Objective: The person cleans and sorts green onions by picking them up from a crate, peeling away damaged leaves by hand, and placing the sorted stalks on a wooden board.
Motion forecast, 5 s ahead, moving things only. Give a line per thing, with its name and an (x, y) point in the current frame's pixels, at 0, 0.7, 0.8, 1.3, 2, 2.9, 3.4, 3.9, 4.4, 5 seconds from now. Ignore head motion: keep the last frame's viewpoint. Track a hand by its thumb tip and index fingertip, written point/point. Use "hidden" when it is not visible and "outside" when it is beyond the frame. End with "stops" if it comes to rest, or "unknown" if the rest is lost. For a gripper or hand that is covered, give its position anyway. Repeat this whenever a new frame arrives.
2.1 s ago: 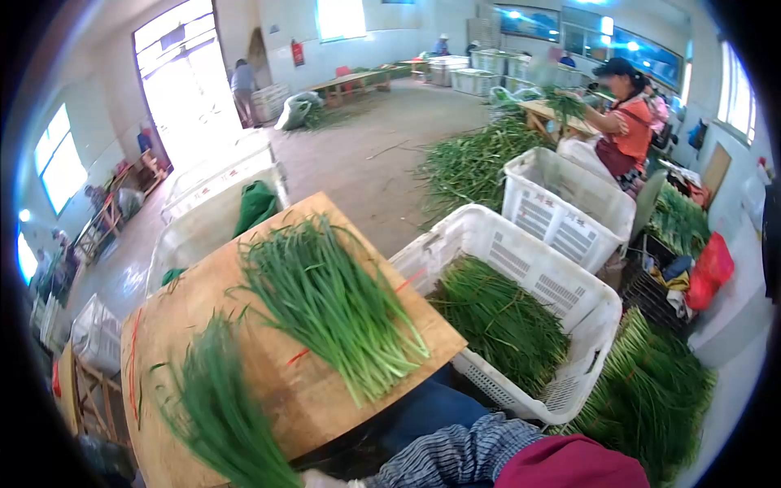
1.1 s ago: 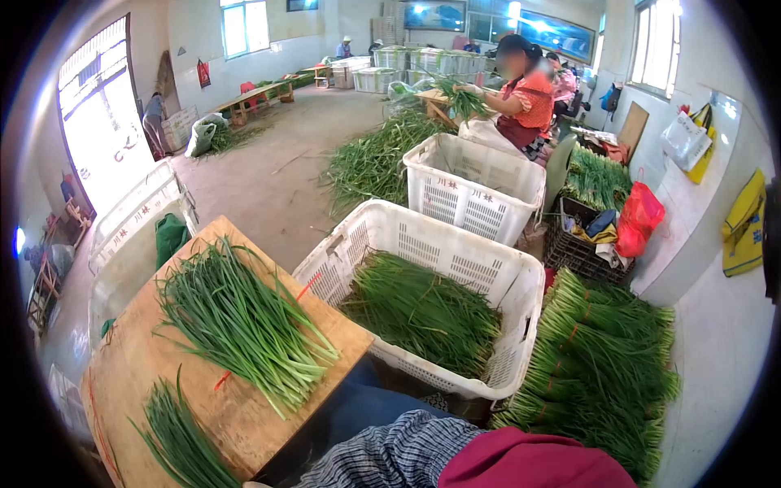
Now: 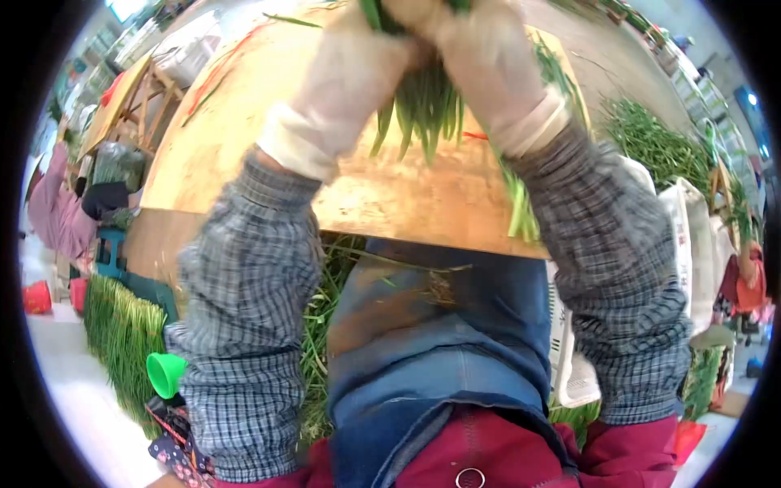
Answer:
bunch of green onions: (421, 67) (588, 147) (580, 155) (543, 152) (527, 135) (527, 118) stops
white plastic crate: (576, 335) (576, 335) (576, 335) (576, 335) (576, 335) (598, 275) (591, 270) (582, 247) (577, 244) (576, 244)
left hand: (444, 26)/(443, 14) (614, 121)/(598, 124) (602, 125)/(586, 128) (521, 156)/(498, 155) (497, 130)/(479, 137) (576, 304)/(588, 288) (574, 284)/(579, 277) (577, 285)/(577, 277) stops
right hand: outside (596, 85)/(584, 96) (589, 93)/(580, 104) (587, 115)/(601, 134) (562, 91)/(563, 109) (632, 336)/(628, 334) (589, 294)/(588, 295) (581, 199)/(599, 198) (573, 200)/(584, 203) (581, 204)/(589, 202)

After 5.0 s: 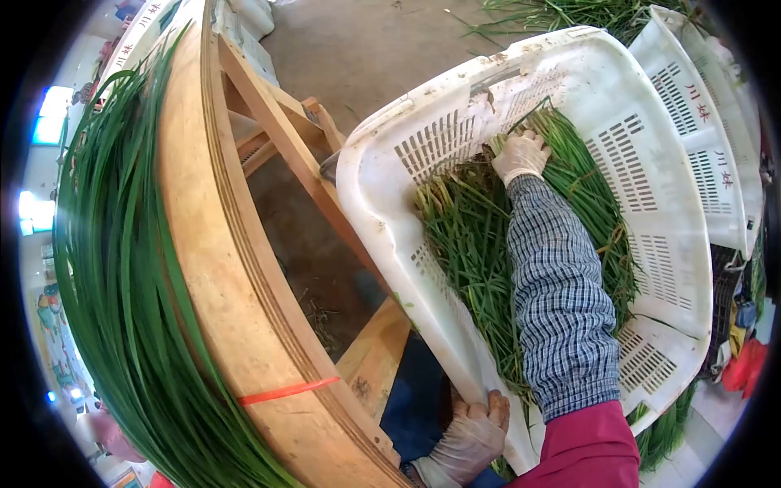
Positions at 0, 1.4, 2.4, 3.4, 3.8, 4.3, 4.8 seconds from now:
bunch of green onions: (574, 189) (562, 210) hidden outside outside hidden hidden
white plastic crate: (525, 244) (534, 255) outside stops
right hand: (507, 155)/(522, 138) (495, 182)/(508, 173) unknown

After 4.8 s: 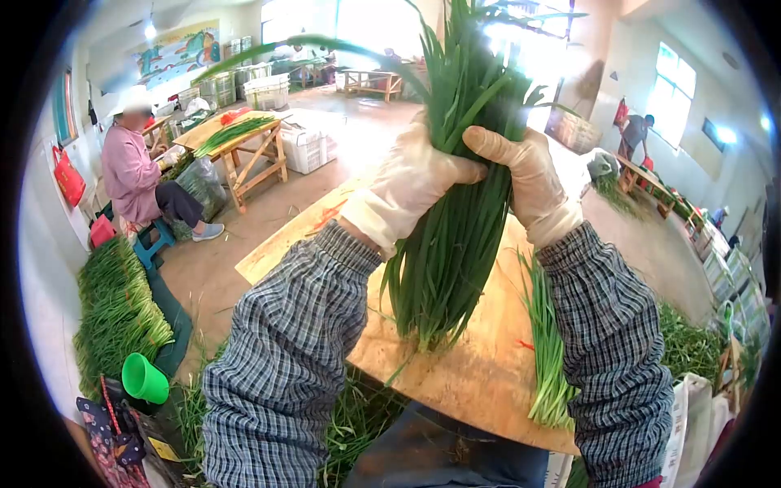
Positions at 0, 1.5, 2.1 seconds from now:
bunch of green onions: (470, 183) (430, 253) (450, 230)
left hand: (481, 169)/(476, 127) (315, 429)/(317, 419) (313, 392)/(312, 382)
right hand: (470, 132)/(463, 115) (437, 112)/(434, 129) (458, 107)/(456, 120)

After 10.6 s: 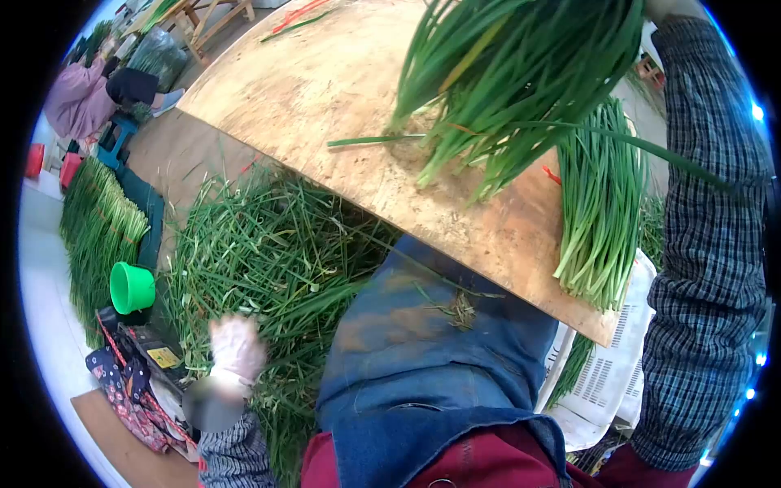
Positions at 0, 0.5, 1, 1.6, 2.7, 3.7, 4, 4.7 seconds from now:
bunch of green onions: hidden hidden (562, 50) (561, 55) (565, 60) (550, 47) (474, 85) (516, 90)
left hand: (258, 338)/(254, 329) (396, 181)/(398, 179) (466, 135)/(455, 128) (263, 299)/(266, 290) (443, 155)/(438, 145) (415, 136)/(408, 117) (294, 237)/(305, 224) (377, 235)/(391, 222)

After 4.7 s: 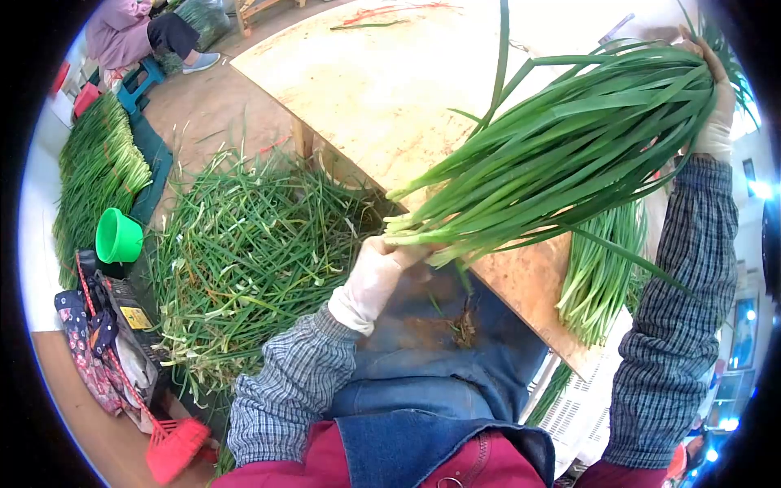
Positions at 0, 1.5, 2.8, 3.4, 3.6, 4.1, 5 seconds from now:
bunch of green onions: (574, 152) (584, 143) (581, 144) (578, 143) (573, 144) (472, 158) (456, 184)
left hand: (430, 241)/(439, 233) (461, 231)/(482, 209) (456, 197)/(445, 187) (457, 188)/(458, 182) (454, 191)/(455, 195) (292, 245)/(295, 229) (370, 248)/(378, 239)
right hand: (697, 50)/(681, 27) (701, 39)/(667, 31) (701, 51)/(685, 35) (698, 56)/(689, 37) (702, 56)/(690, 41) (670, 14)/(639, 8) (579, 117)/(567, 111)

